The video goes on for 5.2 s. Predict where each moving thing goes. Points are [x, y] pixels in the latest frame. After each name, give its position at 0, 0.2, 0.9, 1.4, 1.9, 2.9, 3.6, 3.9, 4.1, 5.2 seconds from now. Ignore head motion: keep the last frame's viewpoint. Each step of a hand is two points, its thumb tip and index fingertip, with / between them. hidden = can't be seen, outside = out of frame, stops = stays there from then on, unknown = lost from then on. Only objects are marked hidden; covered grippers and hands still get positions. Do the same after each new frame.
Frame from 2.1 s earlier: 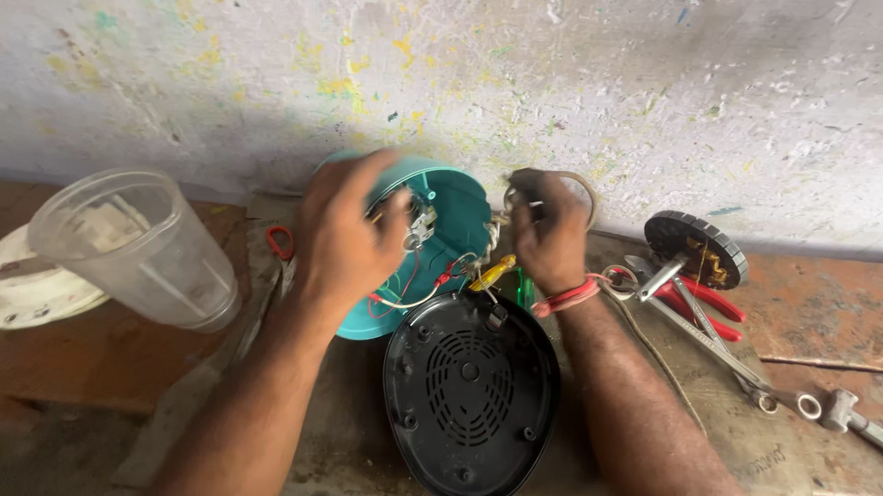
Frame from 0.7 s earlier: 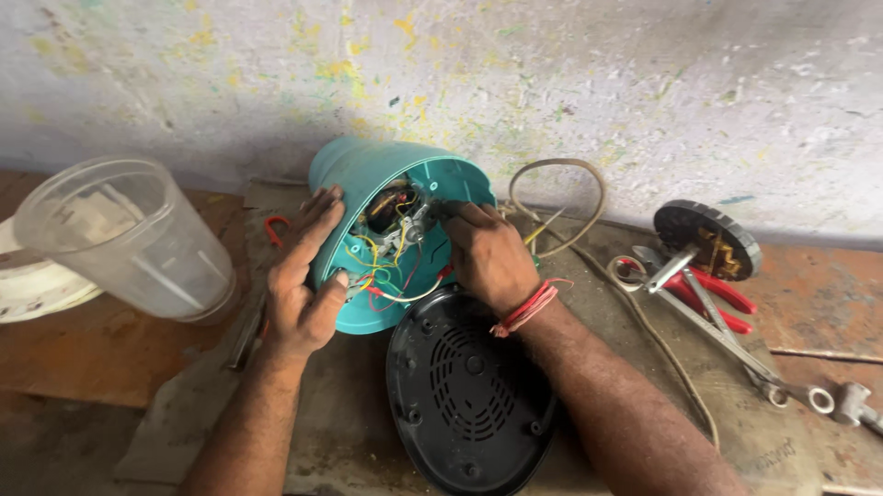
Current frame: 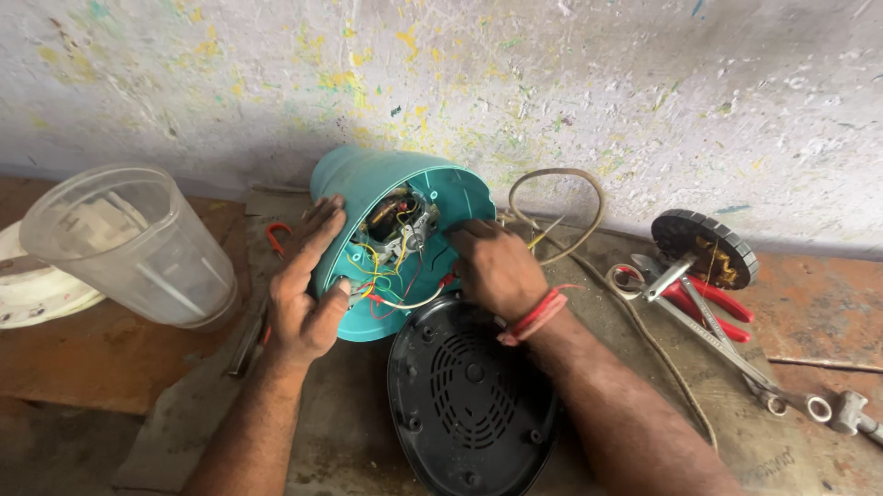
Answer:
teal mixer grinder body: [396, 237] [397, 233] [404, 230] [401, 237] [409, 234] [448, 276] [458, 278] [458, 281] [456, 281] [443, 180]
black vented base cover: [473, 391] [473, 391] [481, 381] [496, 373] [567, 332] [580, 332] [586, 338] [589, 334] [589, 334] [567, 308]
left hand: [343, 278]/[340, 210] [337, 277]/[337, 210] [317, 154]/[335, 160] [314, 148]/[336, 150] [313, 133]/[314, 163] [440, 218]/[434, 184] [431, 198]/[417, 195] [426, 197]/[427, 189] [470, 223]/[440, 193] [458, 58]/[411, 69]
right hand: [467, 256]/[447, 231] [490, 257]/[473, 238] [513, 300]/[529, 274] [510, 313]/[508, 278] [590, 278]/[596, 240] [563, 268]/[566, 236] [576, 253]/[583, 232] [669, 193]/[654, 196] [715, 260]/[685, 264] [624, 353]/[657, 308]

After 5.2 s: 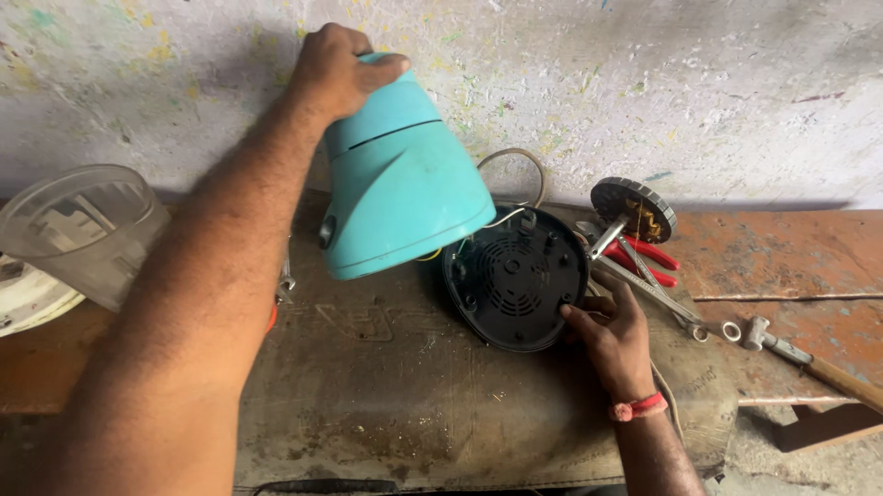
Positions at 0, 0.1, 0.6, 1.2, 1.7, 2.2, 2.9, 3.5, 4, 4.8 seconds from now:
teal mixer grinder body: [397, 176] [389, 175] [386, 184] [397, 197] [394, 200] [402, 218] [415, 232] [419, 232] [451, 229] [451, 242]
black vented base cover: [516, 278] [514, 277] [513, 288] [429, 316] [443, 309] [434, 331] stops
green-handled screwdriver: hidden hidden hidden [500, 252] [500, 252] [506, 258] [528, 270] [528, 294] [546, 273] [586, 225]
small black motor coupler: [401, 183] [401, 183] [401, 183] [401, 183] [401, 183] [401, 183] [401, 183] [401, 183] [401, 183] [485, 190]
left hand: [401, 66]/[359, 78] [383, 66]/[342, 78] [373, 72]/[345, 75] [391, 89]/[356, 88] [391, 91]/[349, 101] [401, 113]/[367, 116] [429, 157]/[367, 83] [442, 146]/[402, 155] [531, 221]/[476, 204] [522, 248]/[494, 217]
right hand: [567, 311]/[591, 271] [566, 307]/[588, 270] [573, 298]/[584, 287] [473, 348]/[490, 309] [494, 344]/[495, 314] [527, 294]/[517, 266] [543, 283]/[552, 276] [537, 316]/[535, 312] [517, 291]/[527, 264] [595, 255]/[607, 225]

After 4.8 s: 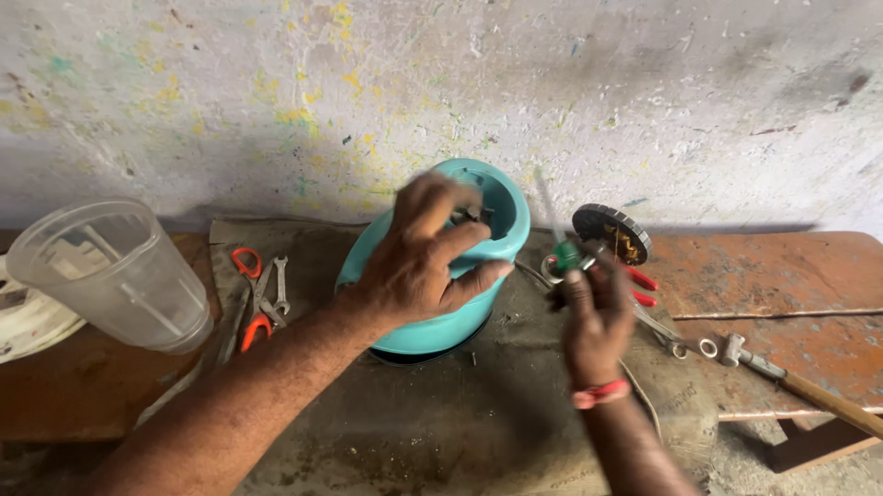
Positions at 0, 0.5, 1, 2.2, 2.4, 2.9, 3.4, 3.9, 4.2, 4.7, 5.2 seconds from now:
teal mixer grinder body: [439, 265] [435, 261] [427, 260] [424, 262] [426, 261] [423, 272] [428, 265] [426, 264] [419, 259] [390, 235] [355, 237]
black vented base cover: [425, 353] [425, 353] [425, 353] [425, 353] [425, 353] [425, 353] [425, 353] [425, 353] [425, 353] [425, 353] [461, 298]
green-handled screwdriver: [564, 248] [578, 217] [565, 190] [576, 219] [569, 226] [556, 270] [585, 280] [584, 277] [557, 295] [523, 333] [512, 313]
small black motor coupler: [470, 215] [462, 200] [476, 206] [459, 195] [455, 187] [464, 181] [514, 262] [553, 323] hidden hidden hidden
left hand: [506, 270]/[478, 241] [459, 210]/[457, 178] [472, 229]/[470, 191] [466, 222]/[451, 193] [458, 213]/[450, 194] [483, 192]/[460, 168] [550, 331]/[551, 317] [524, 260]/[480, 242] [505, 221]/[464, 201] [321, 106]/[297, 154] [257, 129]/[259, 150]
right hand: [576, 274]/[587, 246] [595, 234]/[578, 213] [569, 201]/[565, 192] [589, 237]/[573, 209] [571, 246]/[556, 220] [552, 279]/[549, 279] [584, 295]/[581, 290] [577, 294]/[584, 283] [541, 304]/[556, 294] [521, 341]/[512, 321] [538, 319]/[522, 300]

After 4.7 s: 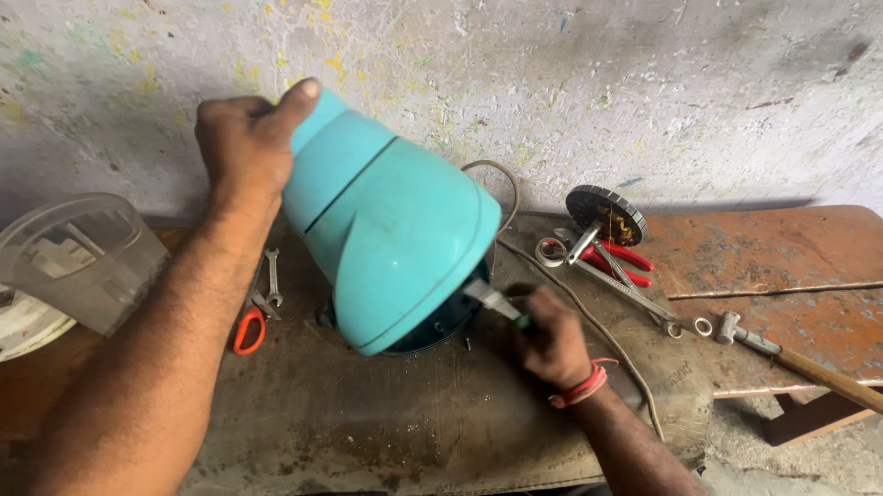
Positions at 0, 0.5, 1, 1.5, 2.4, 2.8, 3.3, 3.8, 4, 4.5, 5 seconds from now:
teal mixer grinder body: [386, 223] [352, 225] [383, 262] [387, 266] [372, 260] stops
black vented base cover: [441, 314] [456, 284] [540, 276] [532, 279] stops
green-handled screwdriver: [516, 317] [508, 298] [581, 253] [503, 283] [434, 219] [428, 230] [428, 227] [429, 226] [430, 218] [424, 229] [424, 223]
left hand: [310, 92]/[287, 141] [248, 117]/[251, 138] [304, 175]/[303, 188] [397, 177]/[393, 145] [406, 204]/[430, 181] [418, 191]/[433, 182] [422, 191]/[435, 177] [423, 189]/[434, 177] stops
right hand: [517, 326]/[508, 307] [536, 305]/[520, 286] [600, 253]/[588, 243] [520, 303]/[517, 277] [440, 230]/[448, 219] [431, 245]/[438, 232] [435, 245]/[442, 234] [435, 241]/[442, 225] [434, 226]/[448, 215] [428, 259]/[419, 229] [428, 235]/[435, 222]

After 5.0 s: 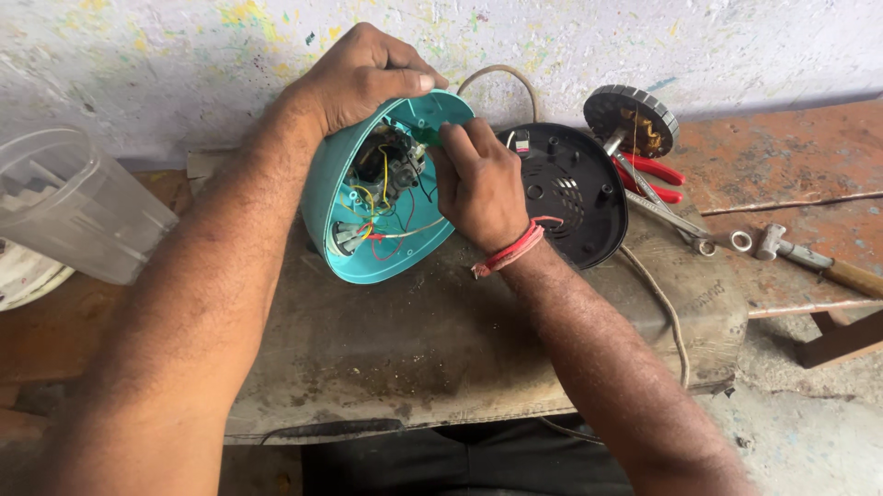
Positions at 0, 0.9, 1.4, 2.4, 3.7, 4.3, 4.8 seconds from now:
right hand: [434, 151]/[441, 133] [441, 155]/[439, 134] [445, 162]/[439, 145] [437, 169]/[448, 131] [457, 149]/[468, 132] [455, 169]/[438, 160] [445, 163]/[467, 130]

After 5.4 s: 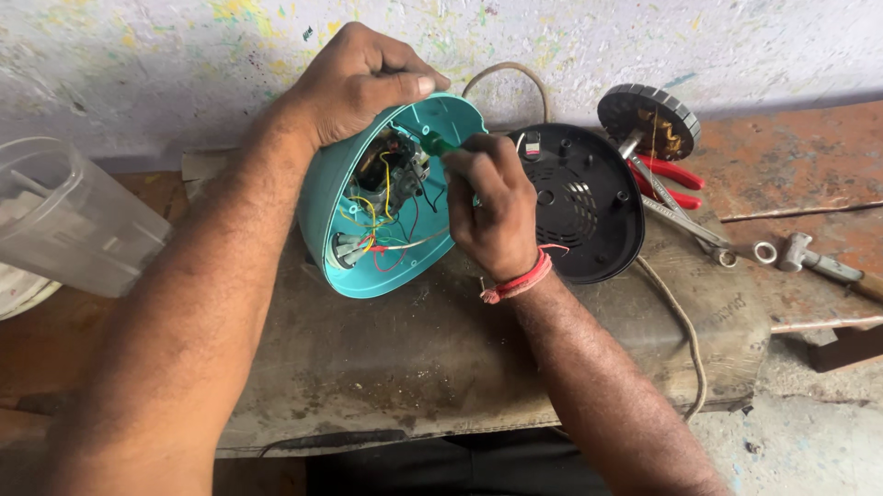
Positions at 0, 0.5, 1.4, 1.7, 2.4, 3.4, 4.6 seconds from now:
green-handled screwdriver: [437, 146] [437, 204] [374, 208] [375, 207] [375, 204] [377, 215] [376, 220]
right hand: [455, 171]/[449, 156] [457, 231]/[473, 225] [381, 248]/[389, 224] [382, 244]/[391, 221] [379, 246]/[388, 203] [381, 276]/[390, 234] [396, 272]/[393, 254]

